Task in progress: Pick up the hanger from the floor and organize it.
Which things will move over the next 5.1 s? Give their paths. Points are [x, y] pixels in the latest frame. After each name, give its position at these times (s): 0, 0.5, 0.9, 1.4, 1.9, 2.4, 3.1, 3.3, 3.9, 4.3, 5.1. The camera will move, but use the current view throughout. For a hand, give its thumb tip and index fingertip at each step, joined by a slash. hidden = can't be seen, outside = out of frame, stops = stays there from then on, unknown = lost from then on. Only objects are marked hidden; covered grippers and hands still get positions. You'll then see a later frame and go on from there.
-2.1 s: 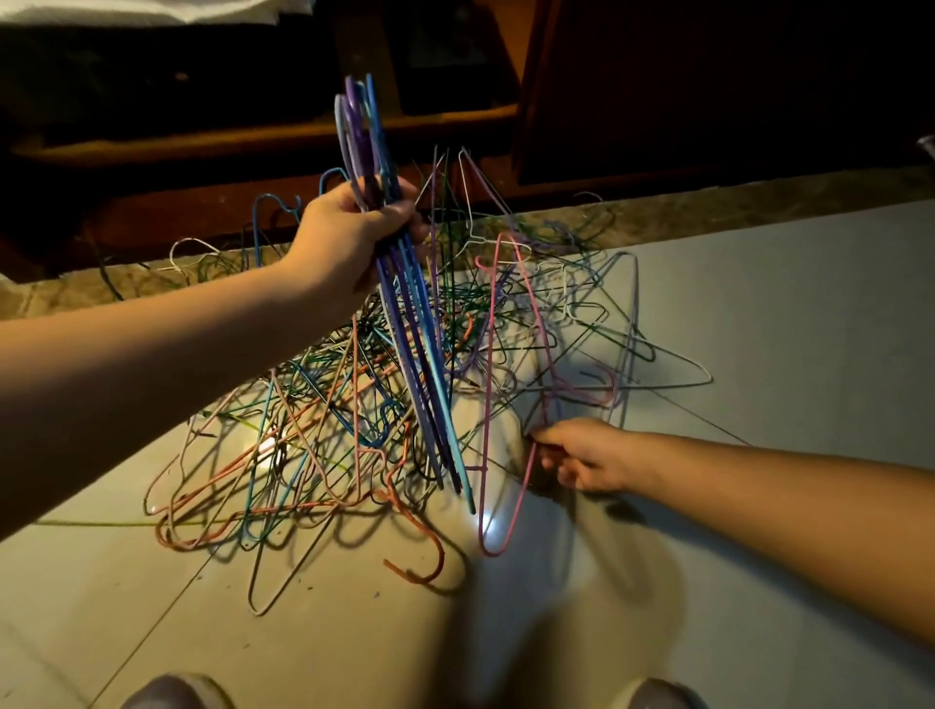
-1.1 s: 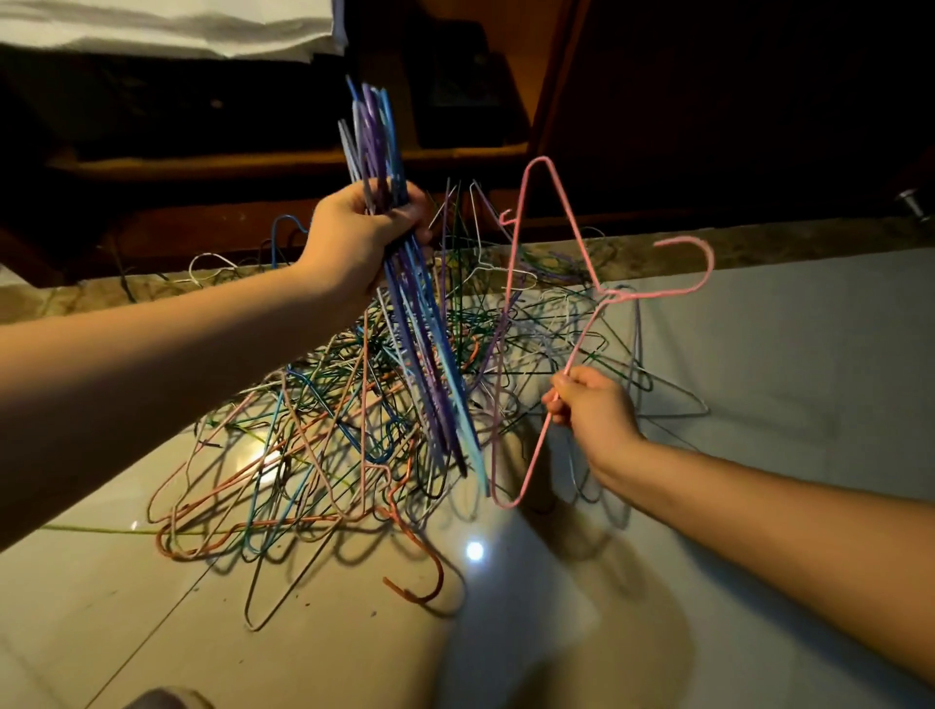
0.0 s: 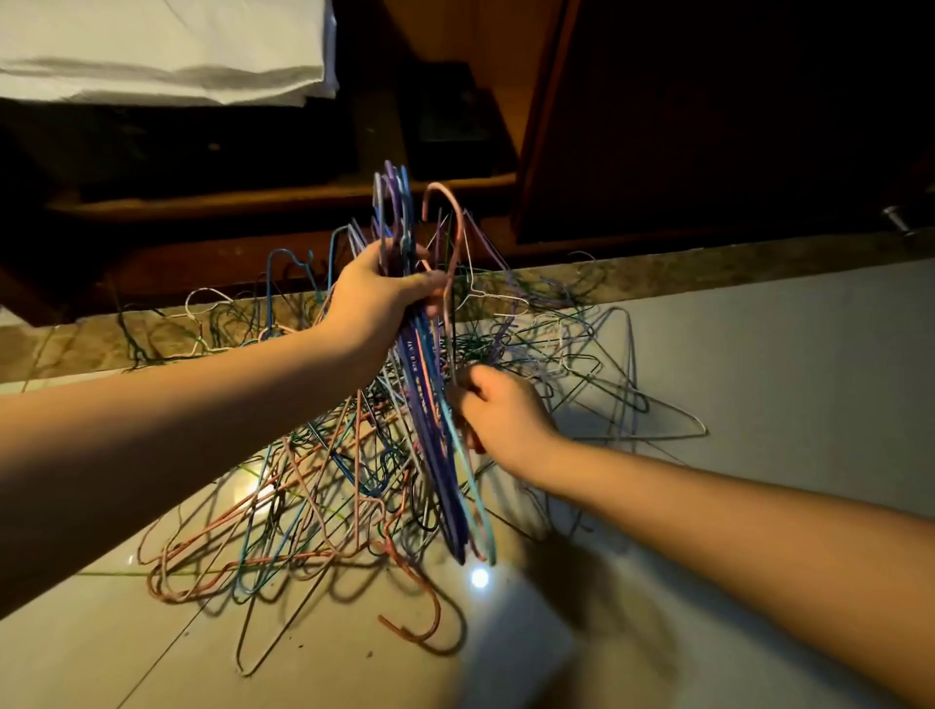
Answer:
bunch of blue and purple hangers: [418, 365] [439, 379] [430, 351] [432, 350] [437, 373] [411, 382] [410, 386] [415, 387] [397, 381] [382, 378] [380, 381]
pink hanger: [444, 365] [464, 379] [492, 360] [477, 351] [461, 378] [428, 384] [427, 387] [434, 391] [415, 382] [396, 378] [395, 381]
pale lavender hanger: [599, 406] [599, 406] [599, 406] [599, 406] [599, 406] [597, 405] [605, 396] [605, 396] [602, 388] [588, 389] [599, 384]
left hand: [442, 283]/[426, 261] [463, 305]/[456, 275] [435, 269]/[440, 260] [442, 269]/[456, 250] [473, 297]/[476, 274] [464, 305]/[451, 302] [458, 315]/[451, 312] [469, 321]/[454, 316] [446, 305]/[437, 300] [427, 298]/[414, 293] [422, 300]/[411, 294]
right hand: [452, 388]/[452, 404] [465, 395]/[465, 417] [493, 376]/[494, 399] [477, 364]/[482, 383] [448, 388]/[473, 402] [551, 395]/[556, 398] [569, 392]/[569, 396] [560, 392]/[560, 396] [540, 387]/[532, 394] [529, 389]/[519, 392] [543, 378]/[530, 384]

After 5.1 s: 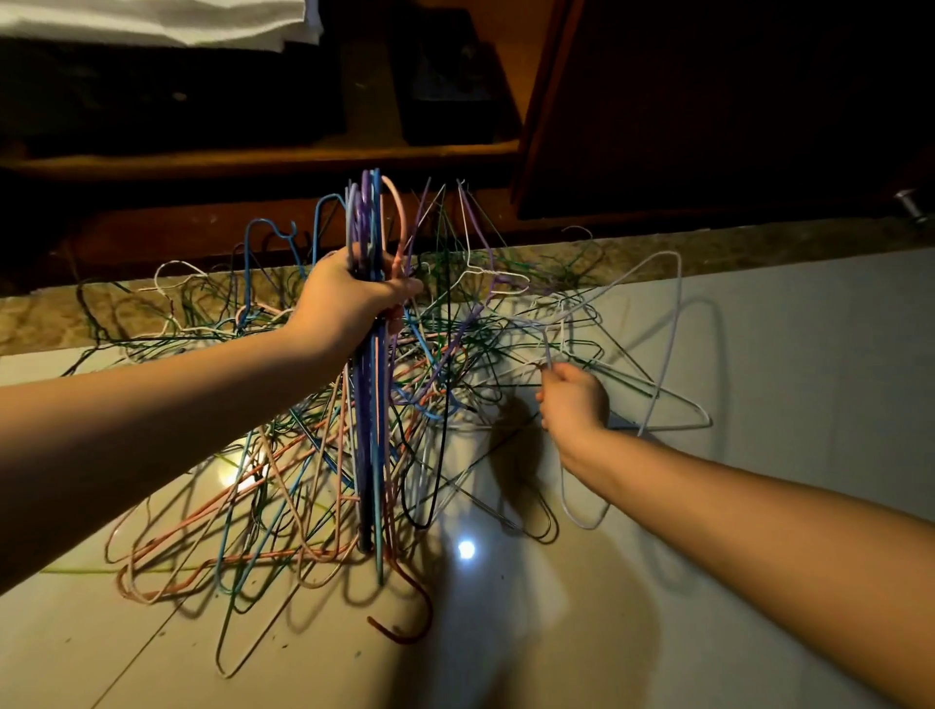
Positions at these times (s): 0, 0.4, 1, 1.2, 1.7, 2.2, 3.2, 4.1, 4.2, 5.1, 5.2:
bunch of blue and purple hangers: [370, 373] [385, 362] [419, 356] [410, 353] [292, 358] [95, 453] outside outside outside [127, 404] [133, 409]
pink hanger: [386, 373] [405, 363] [446, 356] [437, 352] [311, 357] [122, 449] hidden hidden hidden [146, 397] [151, 402]
pale lavender hanger: [606, 377] [616, 377] [472, 322] [444, 342] [308, 347] hidden hidden hidden hidden [112, 396] [115, 404]
beige hanger: [325, 404] [325, 404] [325, 404] [325, 404] [325, 404] [314, 411] [295, 388] [236, 404] [238, 389] [117, 341] [103, 355]
left hand: [418, 283]/[405, 276] [437, 256]/[418, 247] [449, 249]/[434, 230] [423, 243]/[411, 223] [338, 241]/[330, 220] [153, 333]/[136, 316] [61, 399]/[40, 389] [98, 416]/[104, 399] [78, 405]/[78, 390] [103, 277]/[86, 267] [95, 280]/[85, 260]
right hand: [545, 368]/[531, 374] [618, 368]/[598, 363] [461, 300]/[446, 277] [443, 324]/[428, 289] [397, 341]/[384, 320] [342, 385]/[373, 402] [283, 405]/[284, 400] [262, 407]/[251, 386] [272, 389]/[260, 366] [148, 320]/[131, 293] [138, 328]/[96, 301]

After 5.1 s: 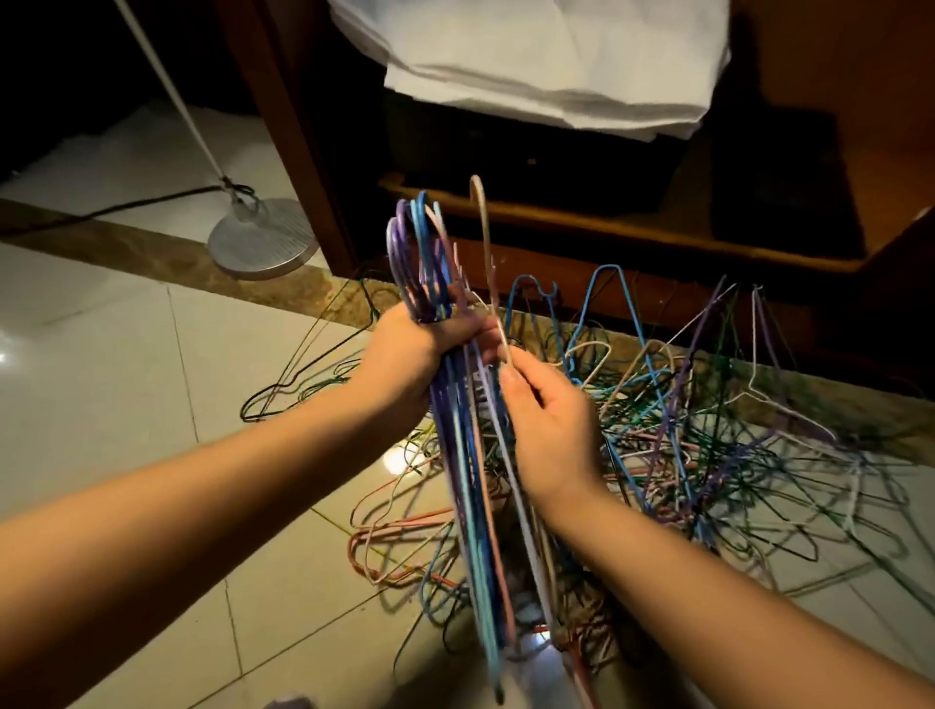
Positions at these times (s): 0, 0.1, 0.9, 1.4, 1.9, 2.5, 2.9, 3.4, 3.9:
bunch of blue and purple hangers: [465, 431] [462, 435] [369, 426] [315, 437] [320, 436] [330, 424] [356, 408] [418, 422] [536, 450]
pink hanger: [479, 431] [476, 434] [381, 433] hidden hidden hidden [366, 415] [430, 422] [546, 443]
beige hanger: [514, 395] [507, 405] [396, 426] [343, 437] [345, 435] [353, 417] [381, 409] [446, 408] [570, 435]
blue hanger: [544, 402] [544, 402] [532, 405] [531, 409] [513, 419] [559, 405] [590, 428] [603, 407] [579, 438]
left hand: [489, 321]/[484, 310] [482, 321]/[478, 301] [405, 338]/[402, 321] [363, 372]/[365, 357] [364, 365]/[366, 348] [374, 347]/[372, 332] [397, 322]/[394, 305] [449, 304]/[450, 283] [531, 329]/[536, 291]
right hand: [502, 365]/[493, 335] [495, 370]/[477, 339] [513, 416]/[520, 392] [505, 447]/[520, 430] [508, 450]/[514, 439] [560, 376]/[575, 415] [613, 371]/[595, 394] [609, 363]/[591, 393] [551, 363]/[532, 379]

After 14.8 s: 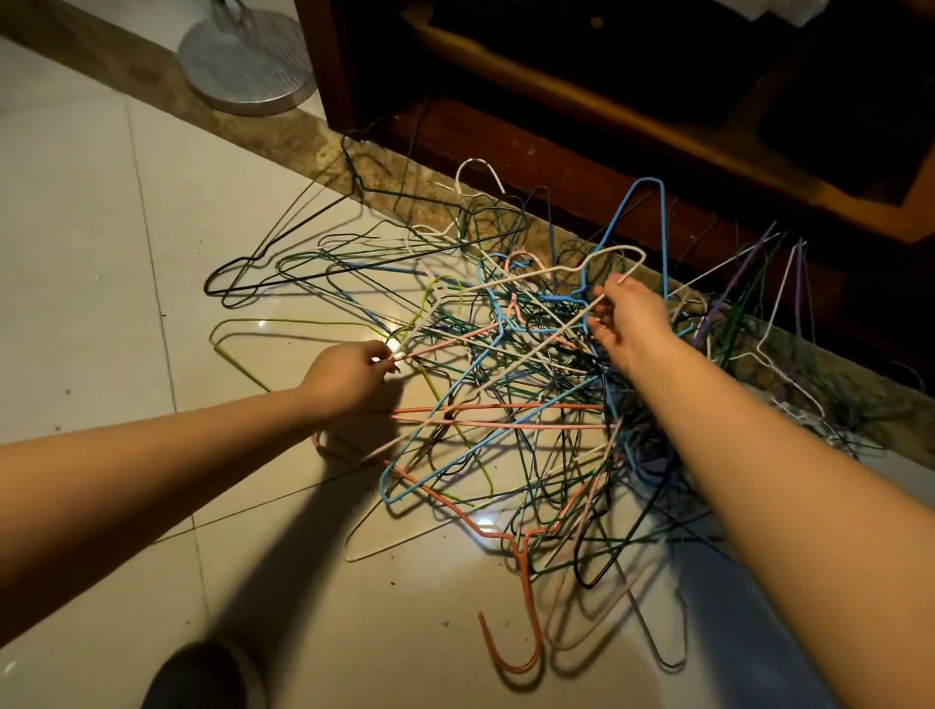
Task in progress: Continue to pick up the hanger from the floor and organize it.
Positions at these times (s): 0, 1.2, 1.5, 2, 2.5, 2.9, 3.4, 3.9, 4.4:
cream white hanger: [497, 329] [526, 333] [514, 340] [574, 341] [565, 338] [596, 333] [524, 320] [555, 323] [379, 265]
left hand: [391, 353]/[393, 360] [381, 273]/[377, 233] [387, 276]/[398, 234] [397, 282]/[400, 245] [424, 313]/[422, 288] [415, 310]/[416, 285] [492, 280]/[476, 217] [549, 287]/[549, 223] [392, 184]/[420, 177]
right hand: [600, 285]/[601, 276] [522, 324]/[569, 294] [538, 313]/[549, 280] [618, 332]/[625, 305] [504, 389]/[513, 337] [589, 390]/[557, 331] [558, 318]/[555, 269] [558, 333]/[568, 285] [444, 283]/[438, 261]

